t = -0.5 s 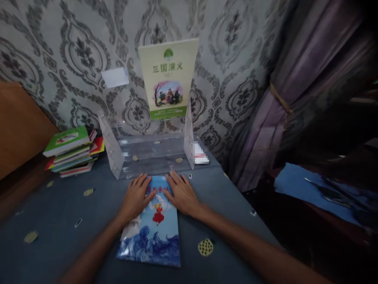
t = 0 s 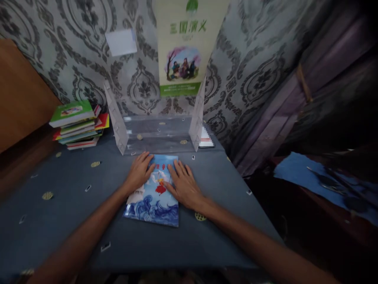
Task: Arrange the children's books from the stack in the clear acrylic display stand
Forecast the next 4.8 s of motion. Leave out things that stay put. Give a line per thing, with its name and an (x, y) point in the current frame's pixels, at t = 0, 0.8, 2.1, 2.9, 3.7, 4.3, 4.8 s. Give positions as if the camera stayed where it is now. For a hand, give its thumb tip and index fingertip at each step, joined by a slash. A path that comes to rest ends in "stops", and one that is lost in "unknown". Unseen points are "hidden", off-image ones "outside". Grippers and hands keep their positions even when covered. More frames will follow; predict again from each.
blue Andersen fairy tales book: (155, 189) (155, 189) (154, 189) (154, 188) (156, 183) (159, 138) (161, 144)
left hand: (154, 165)/(154, 157) (149, 161)/(150, 157) (149, 165)/(149, 159) (146, 162)/(148, 158) (144, 157)/(144, 155) (156, 128)/(148, 120) (163, 155)/(157, 150)
right hand: (164, 183)/(168, 166) (161, 190)/(165, 170) (165, 191)/(168, 169) (164, 191)/(167, 169) (173, 174)/(176, 157) (184, 138)/(183, 134) (180, 151)/(178, 146)

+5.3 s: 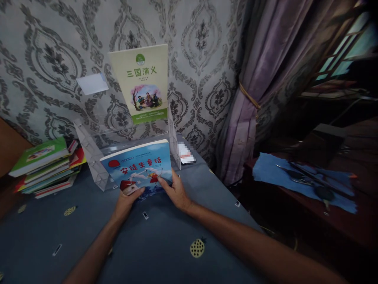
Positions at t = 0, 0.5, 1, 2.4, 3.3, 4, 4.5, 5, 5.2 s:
blue Andersen fairy tales book: (140, 170) (140, 169) (139, 169) (142, 173) (136, 93) (144, 99) (146, 112) stops
left hand: (145, 188)/(141, 182) (144, 187)/(141, 182) (144, 187)/(142, 181) (135, 183)/(132, 180) (119, 100)/(117, 104) unknown
right hand: (159, 177)/(158, 170) (158, 178)/(157, 170) (159, 178)/(157, 172) (165, 171)/(162, 169) (165, 90)/(166, 90) (163, 95)/(166, 93) (167, 104)/(164, 103) (170, 106)/(166, 104) (170, 106)/(166, 105)

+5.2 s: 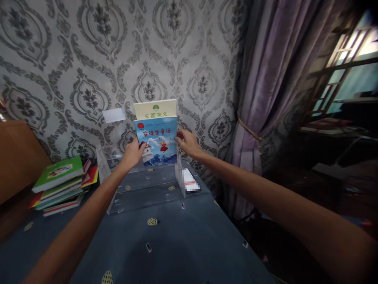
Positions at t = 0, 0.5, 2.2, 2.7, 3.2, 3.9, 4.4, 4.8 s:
left hand: (145, 144)/(142, 140) (146, 145)/(139, 142) (145, 147)/(141, 141) (145, 147)/(140, 139) (145, 147)/(139, 139) (145, 149)/(140, 139) (145, 151)/(137, 140) (145, 152)/(139, 143)
right hand: (176, 138)/(173, 137) (176, 139)/(174, 136) (172, 130)/(170, 135) (172, 131)/(171, 136) (173, 131)/(170, 135) (180, 138)/(177, 137) (183, 158)/(180, 155) (181, 158)/(177, 152)

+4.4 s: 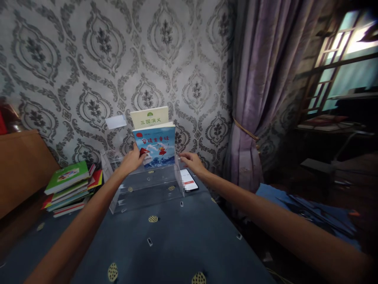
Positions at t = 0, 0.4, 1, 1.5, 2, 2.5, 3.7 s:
blue Andersen fairy tales book: (156, 148) (156, 148) (155, 138) (152, 119) stops
left hand: (145, 153)/(137, 144) (145, 154)/(139, 147) (139, 145)/(137, 137) (135, 128)/(129, 120) (136, 129)/(130, 121) (140, 128)/(139, 118) (138, 126)/(138, 120)
right hand: (180, 158)/(177, 156) (177, 158)/(174, 153) (171, 135)/(169, 134) (170, 117)/(167, 115) (168, 117)/(166, 116) (167, 115)/(167, 116) (166, 114)/(167, 115)

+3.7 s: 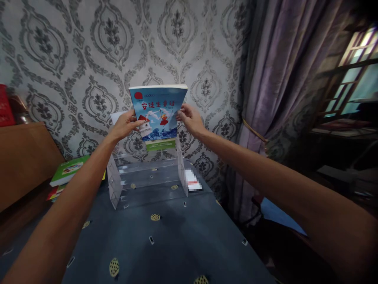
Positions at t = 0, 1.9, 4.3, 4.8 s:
blue Andersen fairy tales book: (158, 116) (160, 113) (158, 127) (159, 128)
right hand: (174, 110)/(175, 112) (173, 110)/(174, 104) (176, 125)/(174, 118) (175, 125)/(172, 126)

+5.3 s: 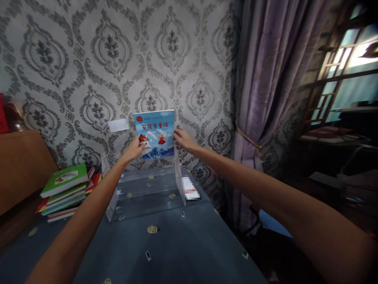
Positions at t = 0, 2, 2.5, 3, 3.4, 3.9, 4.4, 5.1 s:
bright green book: (65, 179) (65, 179) (65, 179) (65, 179) (67, 177) (66, 179) (62, 189) (61, 185)
right hand: (173, 135)/(167, 134) (147, 230)/(144, 233) (149, 231)/(144, 235) (147, 230)/(143, 235) stops

